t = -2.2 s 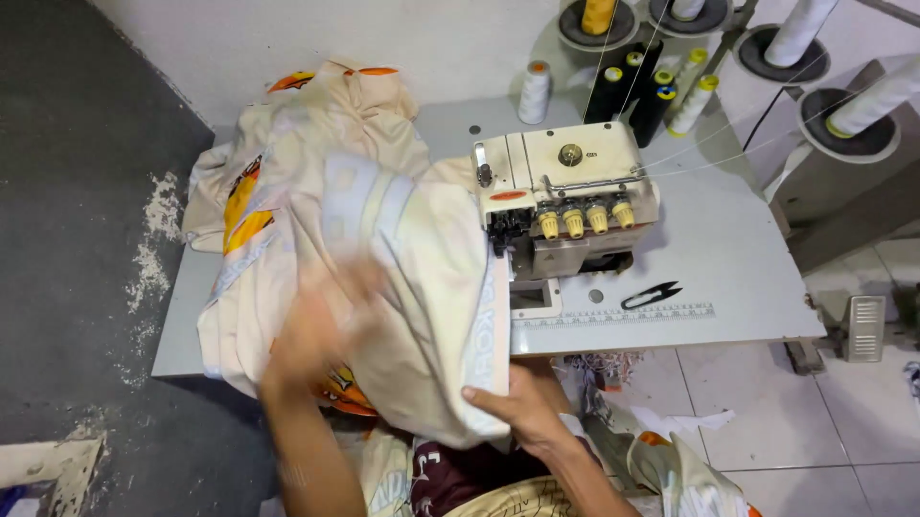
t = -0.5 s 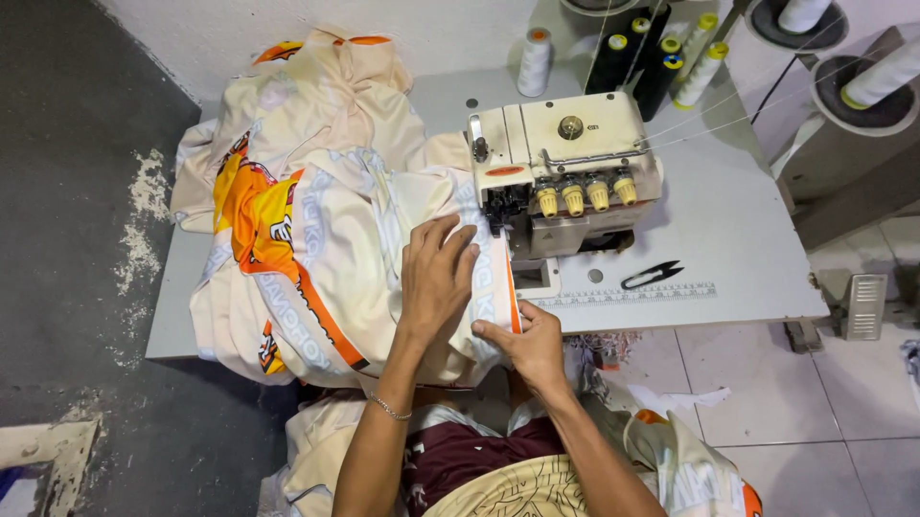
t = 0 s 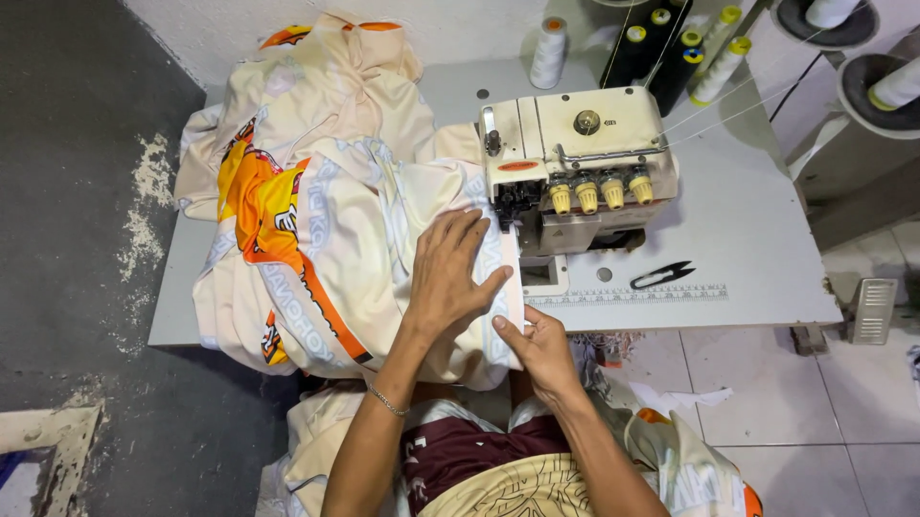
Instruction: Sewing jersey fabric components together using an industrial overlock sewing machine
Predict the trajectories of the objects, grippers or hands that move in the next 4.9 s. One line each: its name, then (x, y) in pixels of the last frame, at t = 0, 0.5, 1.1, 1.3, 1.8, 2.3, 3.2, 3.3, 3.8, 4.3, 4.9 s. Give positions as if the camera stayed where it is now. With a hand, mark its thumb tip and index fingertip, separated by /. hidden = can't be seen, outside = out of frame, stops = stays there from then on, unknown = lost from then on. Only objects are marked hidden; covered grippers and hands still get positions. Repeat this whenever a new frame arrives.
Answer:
cream jersey with orange print: (367, 258) (364, 247) (381, 259) (385, 258) (396, 271) (391, 258) (387, 254) (387, 250) (374, 242) (360, 245) (351, 239)
left hand: (506, 269)/(487, 223) (519, 285)/(482, 196) (455, 292)/(452, 257) (480, 419)/(503, 409) (354, 405)/(395, 357) (393, 353)/(390, 331) (379, 324)/(379, 307) (378, 321)/(378, 305) (385, 267)/(357, 266) (477, 277)/(469, 271) (490, 220)/(487, 211)
right hand: (490, 319)/(491, 309) (492, 314)/(493, 303) (507, 349)/(513, 340) (504, 369)/(509, 356) (507, 379)/(508, 367) (502, 324)/(502, 310) (506, 353)/(524, 326) (506, 353)/(527, 323) (500, 312)/(523, 287) (494, 278)/(527, 258) (495, 248)/(518, 245)

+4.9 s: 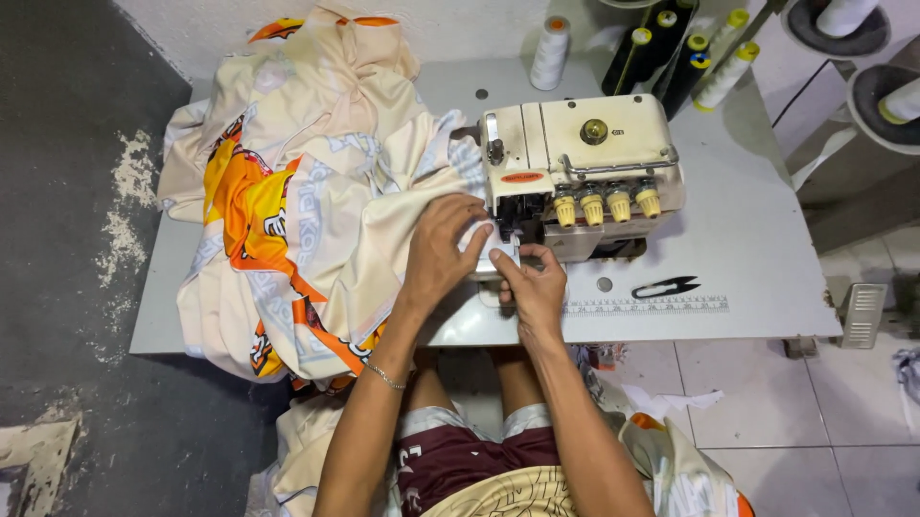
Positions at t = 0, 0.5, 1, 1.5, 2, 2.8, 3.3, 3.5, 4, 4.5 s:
cream jersey with orange print: (345, 244) (332, 254) (338, 272) (547, 464) (371, 486) (375, 312) (372, 311) (378, 317) (380, 314) (519, 348)
left hand: (490, 227)/(487, 218) (480, 270)/(455, 228) (511, 321)/(500, 301) (534, 370)/(546, 349) (44, 470)/(138, 397) (261, 123)/(264, 139) (224, 131)/(235, 136) (207, 133)/(216, 149) (186, 174)/(190, 192) (143, 210)/(150, 203)
right hand: (494, 255)/(518, 252) (494, 260)/(521, 254) (625, 293)/(634, 271) (555, 361)/(561, 316) (639, 478)/(627, 466) (467, 342)/(468, 340) (462, 348)/(461, 338) (509, 370)/(510, 352) (569, 343)/(570, 330) (811, 287)/(837, 264)

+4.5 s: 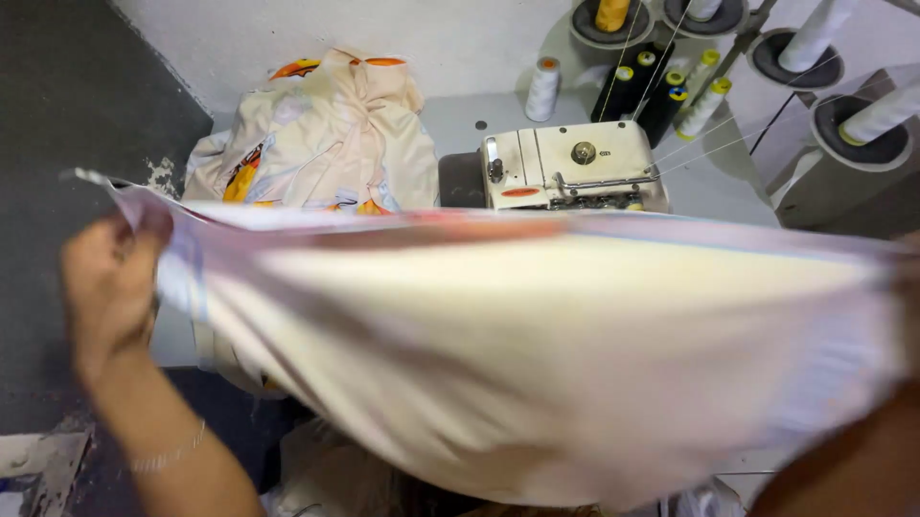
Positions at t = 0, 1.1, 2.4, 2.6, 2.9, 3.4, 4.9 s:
cream jersey with orange print: (517, 337) (395, 337) (410, 345) (410, 346) (413, 341) (421, 342) (398, 305)
left hand: (175, 216)/(182, 211) (471, 270)/(474, 268) (483, 244)/(470, 244) (482, 241)/(471, 241) (482, 230)/(471, 229) (475, 212)/(472, 206) (522, 295)/(479, 210)
right hand: (777, 278)/(797, 256) (441, 364)/(457, 345) (493, 364)/(491, 354) (496, 363)/(495, 349) (499, 353)/(501, 338) (492, 371)/(502, 356) (502, 375)/(501, 354)

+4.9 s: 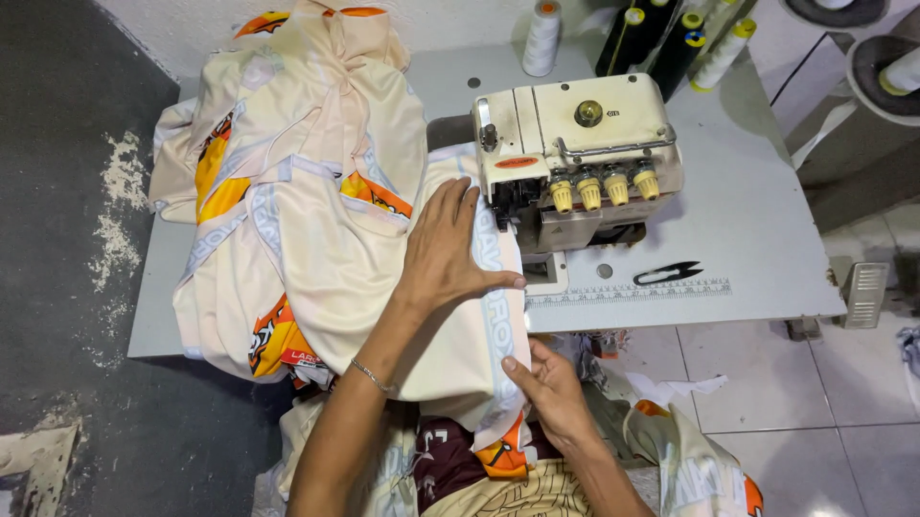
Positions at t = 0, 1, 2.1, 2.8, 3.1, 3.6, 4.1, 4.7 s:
cream jersey with orange print: (388, 294) (386, 308) (370, 311) (372, 298) (365, 289) (361, 286) (360, 286) (367, 292)
left hand: (522, 280)/(472, 186) (244, 254)/(240, 253) (476, 240)/(480, 224) (516, 289)/(474, 211) (520, 275)/(470, 179) (489, 243)/(459, 204) (483, 235)/(462, 206) (480, 244)/(480, 205)
right hand: (502, 365)/(501, 340) (500, 385)/(477, 364) (486, 339)/(491, 327) (509, 326)/(507, 320) (505, 289)/(512, 276) (482, 352)/(499, 336) (507, 371)/(510, 363) (514, 403)/(514, 371)

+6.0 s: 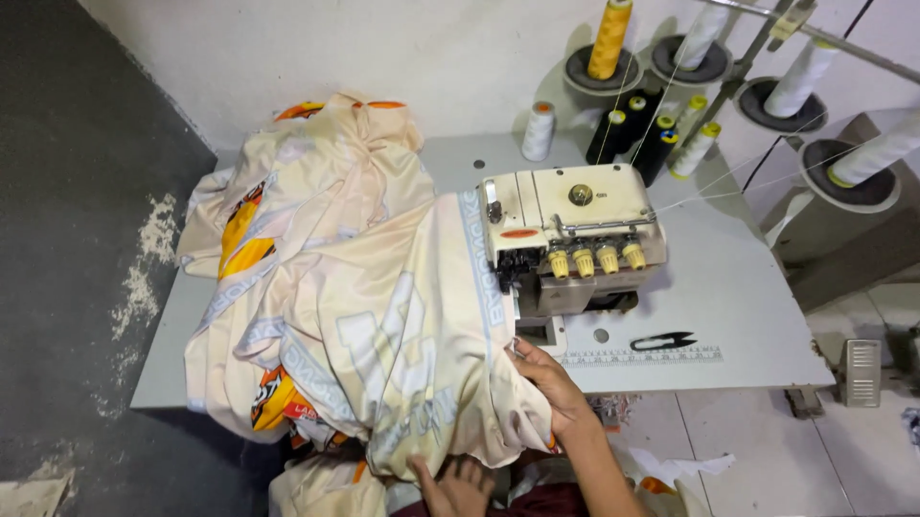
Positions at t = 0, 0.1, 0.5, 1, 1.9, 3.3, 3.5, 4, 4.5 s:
cream jersey with orange print: (395, 323) (393, 333) (386, 327) (398, 318) (403, 309) (397, 303) (395, 301) stops
left hand: (409, 453)/(450, 445) (388, 446)/(433, 430) (269, 369)/(270, 338) (283, 332)/(301, 323) (331, 277)/(326, 266) (338, 286)/(312, 255) (334, 272)/(303, 237) (343, 260)/(300, 234) (496, 320)/(486, 298)
right hand: (501, 361)/(492, 340) (499, 362)/(490, 343) (500, 355)/(500, 342) (503, 343)/(518, 324) (519, 326)/(525, 321) (515, 380)/(536, 369) (509, 381)/(529, 366) (507, 369)/(514, 363) (512, 363)/(531, 350)

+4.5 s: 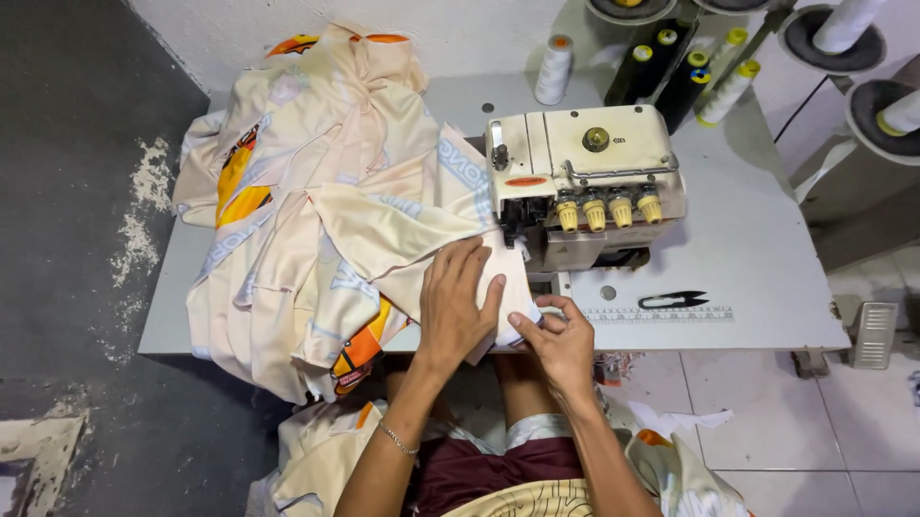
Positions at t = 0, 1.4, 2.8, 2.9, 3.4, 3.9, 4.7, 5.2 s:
cream jersey with orange print: (374, 244) (330, 297) (348, 496) (305, 506) stops
cream jersey with orange print: (223, 304) (223, 304) (223, 304) (223, 304) (295, 259) (294, 242) (254, 250) (230, 230)
left hand: (498, 274)/(488, 251) (480, 357)/(499, 329) (387, 400)/(384, 390) (410, 384)/(409, 367) (343, 189)/(347, 179) (304, 176)/(251, 144) unknown
right hand: (514, 318)/(534, 306) (536, 260)/(547, 263) (442, 392)/(439, 388) (494, 341)/(488, 336) (533, 312)/(525, 303) (486, 330)/(477, 321) (411, 266)/(371, 213) (494, 245)/(491, 224)

